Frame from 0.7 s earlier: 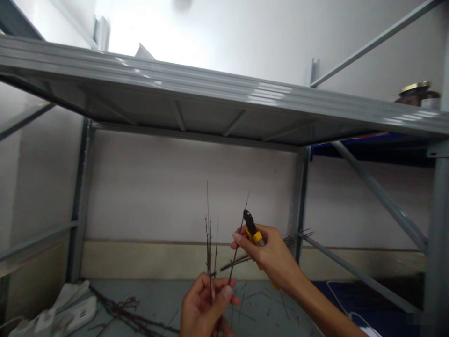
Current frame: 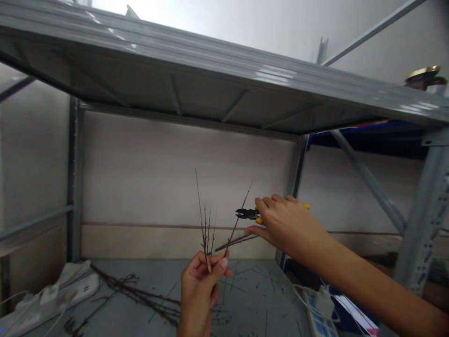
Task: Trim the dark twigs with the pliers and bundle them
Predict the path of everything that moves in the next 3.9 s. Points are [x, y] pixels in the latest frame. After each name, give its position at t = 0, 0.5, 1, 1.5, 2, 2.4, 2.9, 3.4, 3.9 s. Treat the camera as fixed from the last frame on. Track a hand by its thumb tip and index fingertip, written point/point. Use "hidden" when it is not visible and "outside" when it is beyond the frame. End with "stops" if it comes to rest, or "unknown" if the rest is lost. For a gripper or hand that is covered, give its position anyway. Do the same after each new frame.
yellow-handled cutting pliers: [258, 216] [255, 224] [244, 221] [238, 226] [238, 237] [238, 244] [235, 245] [236, 253] [239, 221]
bunch of dark twigs: [213, 267] [210, 267] [216, 280] [214, 267] [213, 271] [210, 273] [206, 278] [204, 272] [209, 269]
left hand: [227, 258]/[211, 274] [225, 256]/[210, 270] [228, 267]/[221, 267] [209, 256]/[214, 254] [212, 256]/[210, 243] [217, 259]/[218, 256] [218, 262]/[217, 260] [213, 260]/[213, 258] [216, 262]/[218, 256]
right hand: [247, 228]/[262, 214] [249, 224]/[259, 224] [229, 224]/[231, 231] [225, 228]/[227, 236] [233, 238]/[235, 232] [246, 243]/[242, 243] [245, 243]/[238, 245] [231, 251]/[236, 256] [222, 227]/[222, 227]

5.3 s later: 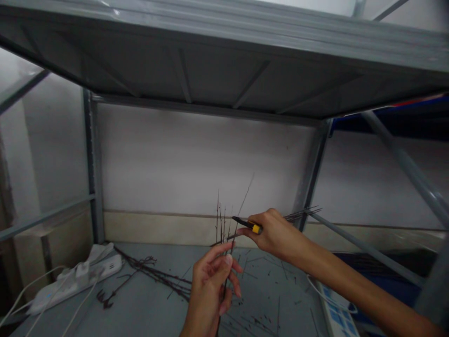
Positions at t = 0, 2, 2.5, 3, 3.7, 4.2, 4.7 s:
yellow-handled cutting pliers: [255, 227] [268, 204] [272, 201] [273, 202] [256, 198] [237, 191] [236, 196]
bunch of dark twigs: [223, 262] hidden hidden [245, 268] [242, 268] [237, 269] [233, 270]
right hand: [239, 228]/[250, 238] [249, 210]/[254, 208] [254, 211]/[262, 206] [256, 211]/[271, 213] [242, 212]/[256, 211] [231, 205]/[245, 193] [235, 199]/[241, 198]

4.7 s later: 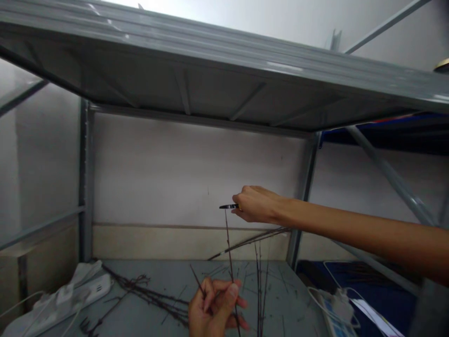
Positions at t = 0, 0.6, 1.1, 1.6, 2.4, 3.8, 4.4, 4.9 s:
yellow-handled cutting pliers: [236, 207] [271, 237] [269, 283] [251, 284] [249, 277] [240, 232] [233, 229] [241, 236]
bunch of dark twigs: [236, 288] [231, 322] [232, 320] [225, 271] [214, 256] [219, 274] [213, 268] [219, 259]
left hand: [238, 282]/[220, 307] [213, 279]/[190, 305] [215, 266]/[211, 270] [237, 263]/[229, 258] [222, 249]/[218, 249] [229, 258]/[226, 256] [217, 256]/[221, 258] [230, 261]/[217, 266]
right hand: [235, 210]/[240, 209] [252, 240]/[260, 239] [250, 267]/[249, 268] [226, 285]/[231, 285] [232, 266]/[231, 274] [240, 234]/[241, 239] [217, 224]/[218, 230] [223, 233]/[226, 236]

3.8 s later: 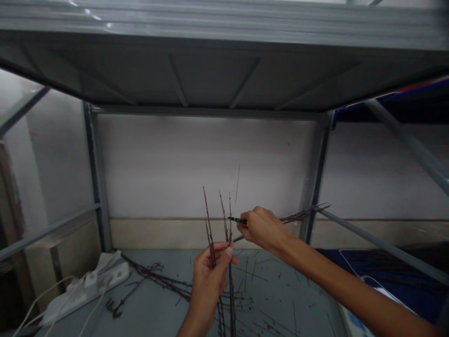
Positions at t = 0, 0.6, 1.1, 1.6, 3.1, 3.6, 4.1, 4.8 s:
yellow-handled cutting pliers: [244, 222] [236, 219] [244, 226] [248, 229] [255, 193] [252, 191] [250, 193] [247, 192]
bunch of dark twigs: [222, 262] [217, 257] [222, 248] [222, 260] [233, 259] [231, 259] stops
left hand: [231, 247]/[230, 246] [219, 245]/[224, 247] [233, 250]/[221, 255] [225, 249]/[214, 260] [241, 256]/[228, 271] stops
right hand: [244, 224]/[246, 229] [219, 215]/[222, 221] [224, 224]/[229, 226] [230, 228]/[232, 228] [255, 198]/[258, 195] [253, 199]/[255, 193] [252, 198]/[254, 194] [246, 194]/[253, 194]

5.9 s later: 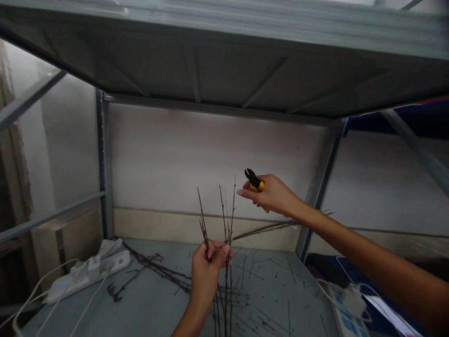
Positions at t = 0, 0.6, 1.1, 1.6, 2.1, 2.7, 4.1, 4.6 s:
yellow-handled cutting pliers: [257, 186] [264, 204] [276, 197] [271, 197] [271, 196] [255, 193] [275, 265] [275, 240]
bunch of dark twigs: [221, 262] [235, 237] [240, 239] [240, 240] [241, 241] [236, 243] [241, 262] [239, 267]
left hand: [228, 245]/[213, 259] [246, 223]/[236, 232] [249, 219]/[239, 227] [250, 221]/[239, 229] [252, 222]/[240, 230] [243, 223]/[234, 230] [256, 239]/[252, 238] [256, 244]/[250, 242]
right hand: [239, 192]/[245, 193] [244, 207]/[248, 210] [257, 202]/[270, 202] [253, 202]/[268, 202] [252, 201]/[268, 203] [239, 191]/[257, 207] [251, 256]/[252, 263] [258, 242]/[268, 240]

